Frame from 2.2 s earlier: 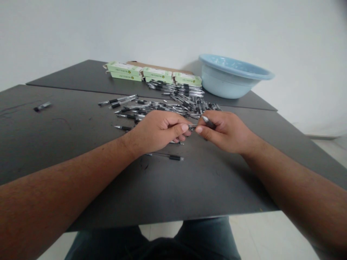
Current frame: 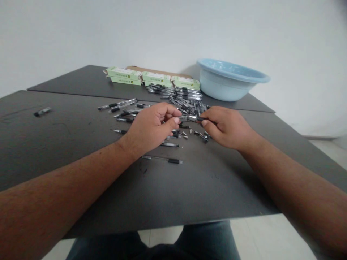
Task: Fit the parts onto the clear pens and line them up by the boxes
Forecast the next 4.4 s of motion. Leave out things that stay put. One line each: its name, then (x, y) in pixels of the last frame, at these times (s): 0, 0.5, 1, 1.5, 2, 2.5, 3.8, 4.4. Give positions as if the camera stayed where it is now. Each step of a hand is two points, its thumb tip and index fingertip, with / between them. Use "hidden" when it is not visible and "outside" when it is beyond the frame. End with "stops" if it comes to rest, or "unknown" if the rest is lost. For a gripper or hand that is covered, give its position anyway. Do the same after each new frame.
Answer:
left hand: (178, 120)/(179, 117) (178, 120)/(179, 117) (178, 124)/(180, 120) (182, 126)/(182, 121) (183, 124)/(183, 124) (180, 122)/(181, 124) stops

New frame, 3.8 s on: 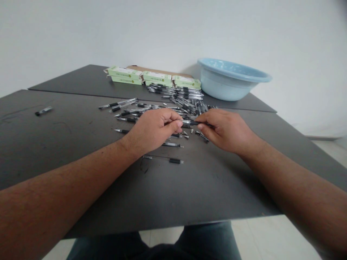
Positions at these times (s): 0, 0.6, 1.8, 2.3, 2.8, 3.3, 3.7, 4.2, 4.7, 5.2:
clear pen with black grip: (196, 123) (196, 123) (192, 125) (202, 115) (184, 88) (169, 82) hidden hidden hidden hidden
clear pen barrel with black grip: (168, 160) (168, 160) (168, 160) (168, 160) (168, 160) (168, 160) (168, 160) (168, 160) (168, 160) (179, 149)
left hand: (181, 123)/(182, 126) (181, 123)/(182, 126) (180, 124)/(182, 122) (175, 121)/(176, 112) (176, 123)/(181, 118) (179, 127)/(183, 123) (176, 123)/(181, 120) (177, 123)/(179, 118) (167, 111)/(171, 107) (176, 121)/(180, 118)
right hand: (201, 127)/(195, 124) (200, 127)/(194, 125) (198, 128)/(197, 127) (206, 117)/(204, 116) (189, 88)/(187, 89) (169, 82)/(169, 81) (202, 85)/(197, 83) (235, 107)/(231, 105) (182, 160)/(177, 154) (191, 153)/(184, 150)

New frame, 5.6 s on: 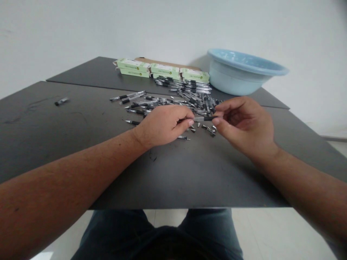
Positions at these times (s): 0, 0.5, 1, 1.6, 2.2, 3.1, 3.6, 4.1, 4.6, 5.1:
clear pen barrel with black grip: (203, 118) (224, 112) (192, 137) (190, 135) (205, 128) (209, 125) stops
thin ink refill: hidden hidden hidden hidden (194, 128) (183, 114) (178, 100) stops
left hand: (191, 122)/(193, 122) (184, 122)/(192, 123) (176, 133)/(181, 134) (180, 129)/(183, 133) (192, 131)/(188, 134) (180, 95)/(177, 96) (171, 86)/(168, 91) (171, 88)/(169, 91) stops
right hand: (212, 120)/(217, 110) (225, 110)/(211, 116) (193, 140)/(192, 138) (192, 138)/(192, 137) (200, 131)/(197, 127) (205, 127)/(198, 123) (205, 128)/(200, 127) stops

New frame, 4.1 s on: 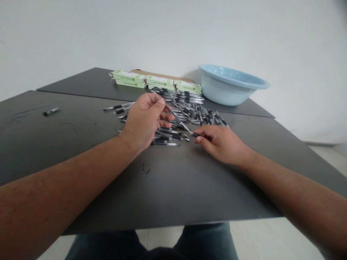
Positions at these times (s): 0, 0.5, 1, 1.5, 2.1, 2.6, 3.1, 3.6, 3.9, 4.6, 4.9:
thin ink refill: (171, 112) (171, 112) (172, 113) (186, 128) hidden hidden hidden hidden hidden hidden hidden
left hand: (166, 101)/(163, 103) (166, 101)/(163, 103) (167, 101)/(164, 103) (187, 131)/(185, 128) (185, 135)/(184, 136) stops
right hand: (198, 139)/(194, 138) (198, 139)/(194, 138) (199, 139)/(193, 138) (199, 135)/(191, 132) (197, 139)/(191, 136) (198, 137)/(193, 137) (197, 139)/(198, 136) (197, 139)/(197, 136) (197, 139)/(197, 137) (197, 139)/(195, 140) (196, 139)/(195, 140)

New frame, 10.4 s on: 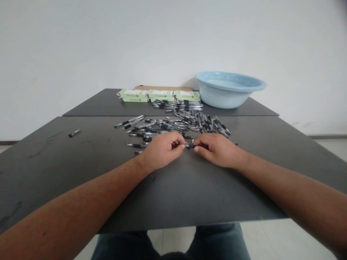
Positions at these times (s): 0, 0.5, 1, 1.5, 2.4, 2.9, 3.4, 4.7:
clear pen barrel with black grip: (195, 146) (195, 145) (195, 145) (194, 146) (194, 146) (194, 146) (199, 146) (204, 140)
left hand: (182, 146)/(183, 148) (182, 144)/(182, 146) (182, 145)/(183, 147) (183, 146)/(183, 147) (183, 146)/(183, 148) (183, 146)/(184, 148) (183, 146)/(184, 146) (181, 141)/(185, 138)

